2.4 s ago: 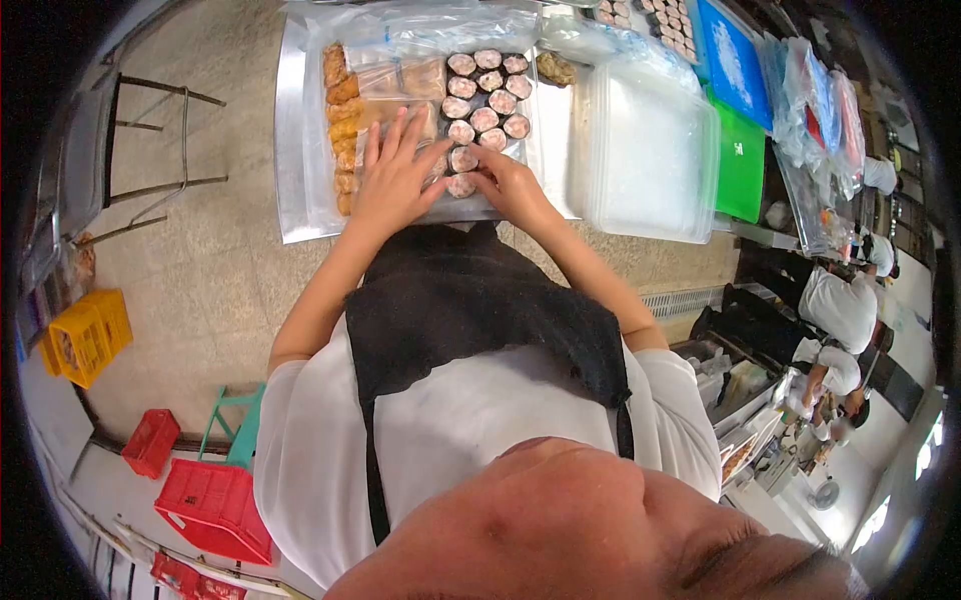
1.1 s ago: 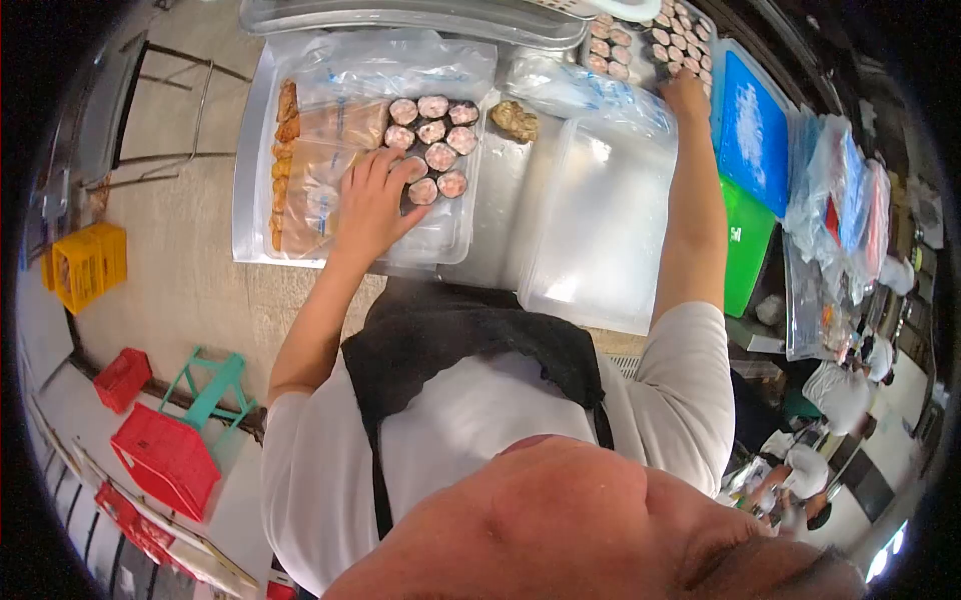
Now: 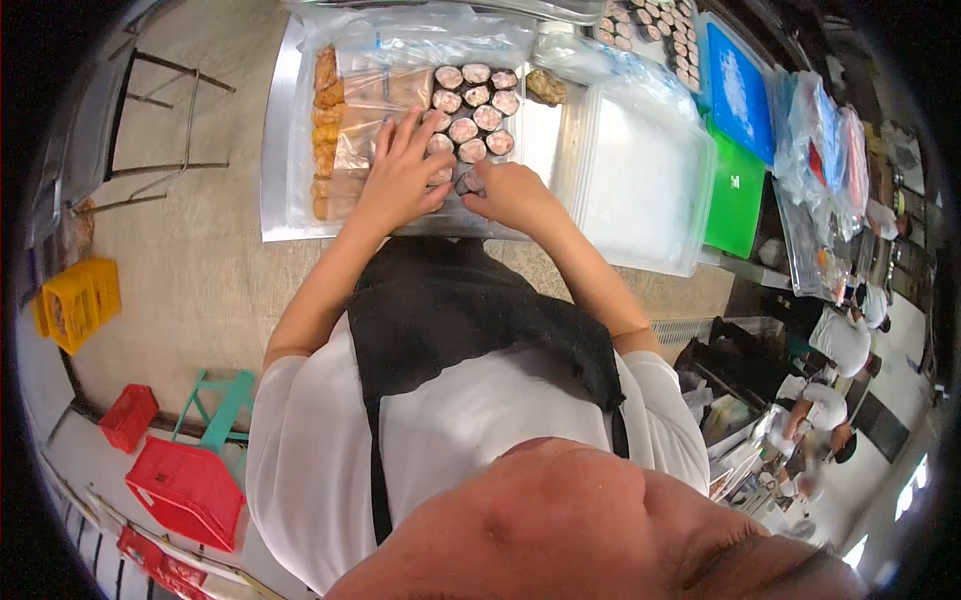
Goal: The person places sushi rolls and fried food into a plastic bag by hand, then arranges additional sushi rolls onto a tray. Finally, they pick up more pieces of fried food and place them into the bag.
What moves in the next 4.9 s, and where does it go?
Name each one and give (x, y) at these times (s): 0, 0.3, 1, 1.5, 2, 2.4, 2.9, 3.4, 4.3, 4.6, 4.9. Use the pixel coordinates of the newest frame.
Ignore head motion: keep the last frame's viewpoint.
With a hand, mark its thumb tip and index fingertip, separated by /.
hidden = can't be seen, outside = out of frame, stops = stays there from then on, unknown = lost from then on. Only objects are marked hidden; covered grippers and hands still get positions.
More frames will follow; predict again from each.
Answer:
seaweed-wrapped sushi roll: hidden hidden hidden hidden hidden hidden (682, 45) (484, 182) (498, 178) stops
seaweed-wrapped sushi roll: hidden hidden hidden hidden hidden hidden (672, 58) (617, 98) (498, 202) stops
left hand: (447, 184)/(445, 162) (442, 185)/(446, 163) (459, 173)/(445, 166) (463, 178)/(472, 162) (482, 195)/(482, 179) (477, 192)/(479, 177) (476, 193)/(479, 171) (465, 197)/(470, 172) (470, 176)/(478, 161) (482, 159)/(489, 128) (445, 142)/(451, 117)
right hand: (467, 202)/(479, 181) (452, 194)/(478, 174) (468, 213)/(471, 188) (482, 199)/(474, 173) (670, 56)/(674, 44) (610, 43)/(606, 20) (663, 51)/(667, 37) (481, 203)/(487, 164) (504, 170)/(499, 161) (495, 159)/(508, 134) (514, 152)/(523, 124)

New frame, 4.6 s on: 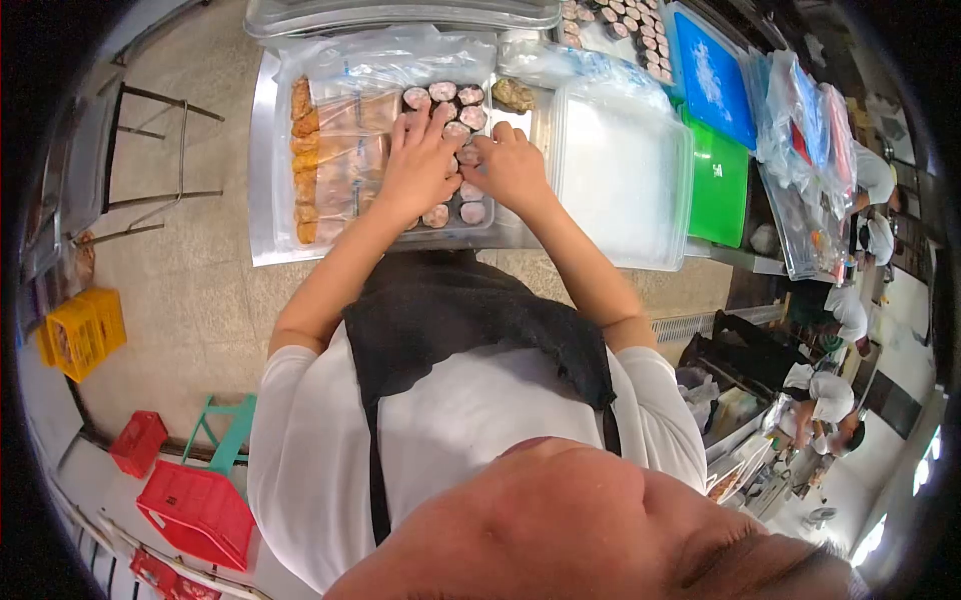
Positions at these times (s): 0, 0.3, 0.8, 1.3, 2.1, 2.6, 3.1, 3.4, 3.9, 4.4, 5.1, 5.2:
left hand: (454, 172)/(458, 143) (416, 160)/(419, 136) (407, 205)/(410, 194) (432, 212)/(438, 190) (429, 215)/(428, 194) (409, 197)/(409, 179) (385, 187)/(384, 166) (375, 199)/(373, 176) (406, 169)/(406, 147) (417, 167)/(415, 147) stops
right hand: (467, 172)/(478, 146) (482, 164)/(490, 135) (481, 213)/(481, 199) (478, 220)/(476, 198) (476, 191)/(469, 172) (487, 215)/(484, 197) (463, 209)/(463, 187) (443, 215)/(442, 193) (414, 234)/(409, 217) (429, 213)/(436, 175) (444, 161)/(452, 126) (443, 164)/(447, 128)

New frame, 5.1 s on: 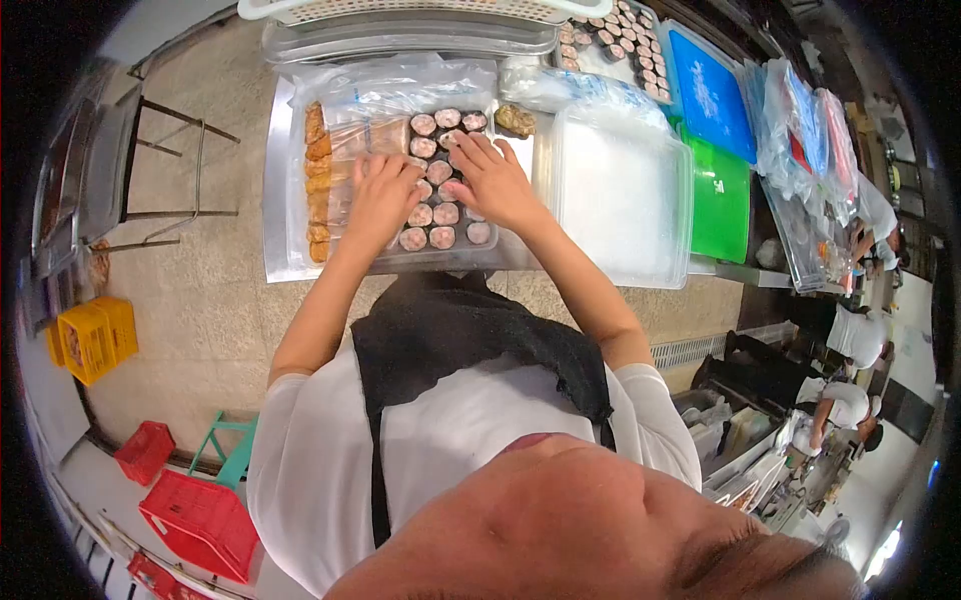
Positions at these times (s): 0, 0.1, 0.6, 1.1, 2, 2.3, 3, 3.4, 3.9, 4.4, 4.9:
seaweed-wrapped sushi roll: hidden hidden hidden hidden hidden (584, 33) (481, 159) (472, 156) (475, 162) (472, 159) (468, 156)
left hand: (420, 192)/(419, 174) (422, 191)/(418, 175) (416, 176)/(417, 158) (428, 153)/(427, 134) (419, 188)/(412, 167) (436, 198)/(432, 177) (468, 167)/(460, 142) (459, 169)/(457, 142) (455, 166)/(458, 148) stops
right hand: (450, 184)/(456, 151) (448, 188)/(452, 153) (457, 167)/(461, 136) (596, 61)/(600, 42) (567, 37)/(550, 19) (579, 36)/(576, 31) (476, 166)/(474, 145) (484, 171)/(474, 153) (484, 172)/(479, 155) (481, 170)/(482, 157) (483, 164)/(481, 155)

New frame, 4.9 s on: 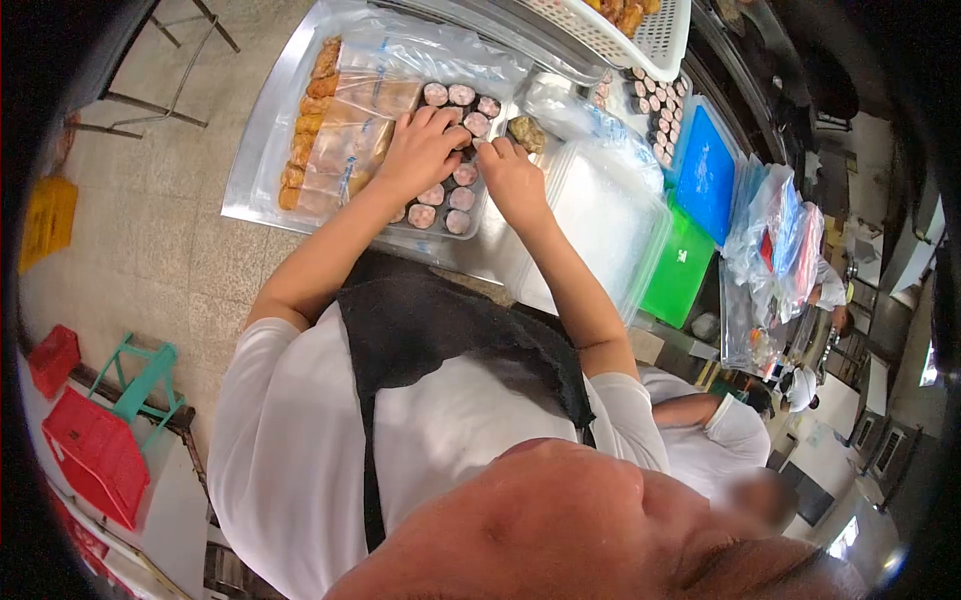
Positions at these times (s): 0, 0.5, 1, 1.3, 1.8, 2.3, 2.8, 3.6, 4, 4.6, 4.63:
seaweed-wrapped sushi roll: (471, 151) (470, 150) (468, 148) (468, 148) (466, 148) (472, 145) (476, 141) (484, 148) (528, 157) (473, 177) (474, 179)
left hand: (455, 155)/(462, 141) (455, 159)/(460, 139) (459, 160)/(455, 146) (457, 160)/(457, 144) (462, 158)/(459, 139) (453, 147)/(459, 137) (474, 165)/(470, 158) (454, 183)/(463, 180) (442, 192)/(452, 172) (452, 179)/(461, 158) (453, 178)/(461, 157)
right hand: (483, 164)/(485, 155) (476, 156)/(473, 139) (476, 158)/(483, 145) (478, 160)/(483, 146) (477, 155)/(481, 146) (473, 148)/(477, 142) (478, 148)/(480, 138) (483, 148)/(491, 141) (534, 158)/(528, 138) (468, 192)/(469, 173) (468, 193)/(469, 175)

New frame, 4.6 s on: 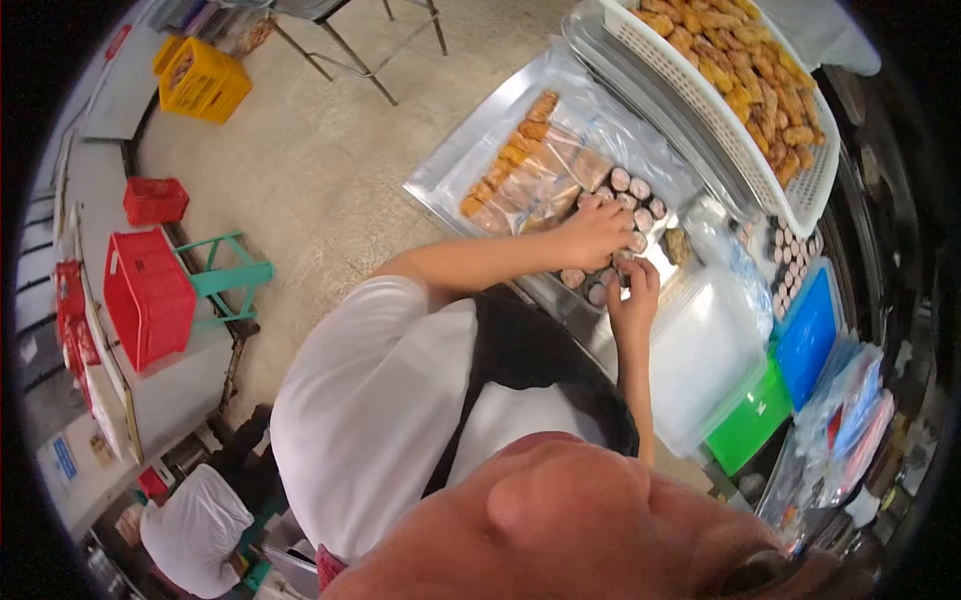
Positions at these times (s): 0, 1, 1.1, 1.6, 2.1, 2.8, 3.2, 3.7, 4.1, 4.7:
seaweed-wrapped sushi roll: (625, 267) (615, 259) (614, 258) (604, 257) (606, 261) (671, 270) (668, 281) (659, 277) (654, 276) (629, 278)
left hand: (608, 258)/(621, 244) (598, 257)/(601, 247) (597, 259)/(602, 248) (594, 256)/(600, 245) (593, 254)/(602, 244) (604, 254)/(621, 241) (618, 247)/(642, 252) (607, 279)/(625, 277) (600, 270)/(619, 266) (611, 258)/(633, 235)
right hand: (615, 276)/(622, 261) (611, 265)/(621, 249) (607, 265)/(614, 250) (596, 267)/(605, 250) (601, 277)/(608, 249) (675, 275)/(681, 262) (676, 293)/(681, 284) (668, 288)/(672, 275) (663, 287)/(668, 273) (622, 290)/(637, 277)

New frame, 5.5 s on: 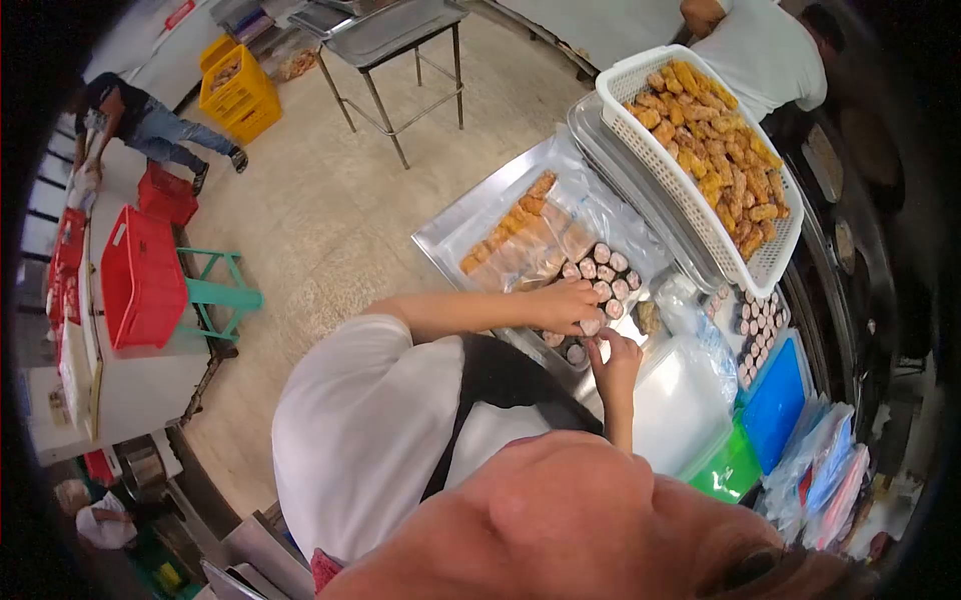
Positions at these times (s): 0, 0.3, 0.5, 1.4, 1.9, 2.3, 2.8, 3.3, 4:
seaweed-wrapped sushi roll: (593, 328) (598, 332) (597, 338) (594, 336) (594, 336) (594, 335) (593, 337) (594, 336) (622, 333)
right hand: (589, 343)/(601, 332) (586, 344)/(605, 323) (586, 346)/(603, 325) (585, 341)/(600, 323) (585, 344)/(600, 324) (584, 342)/(602, 322) (584, 345)/(598, 324) (583, 343)/(598, 322) (612, 340)/(630, 324)

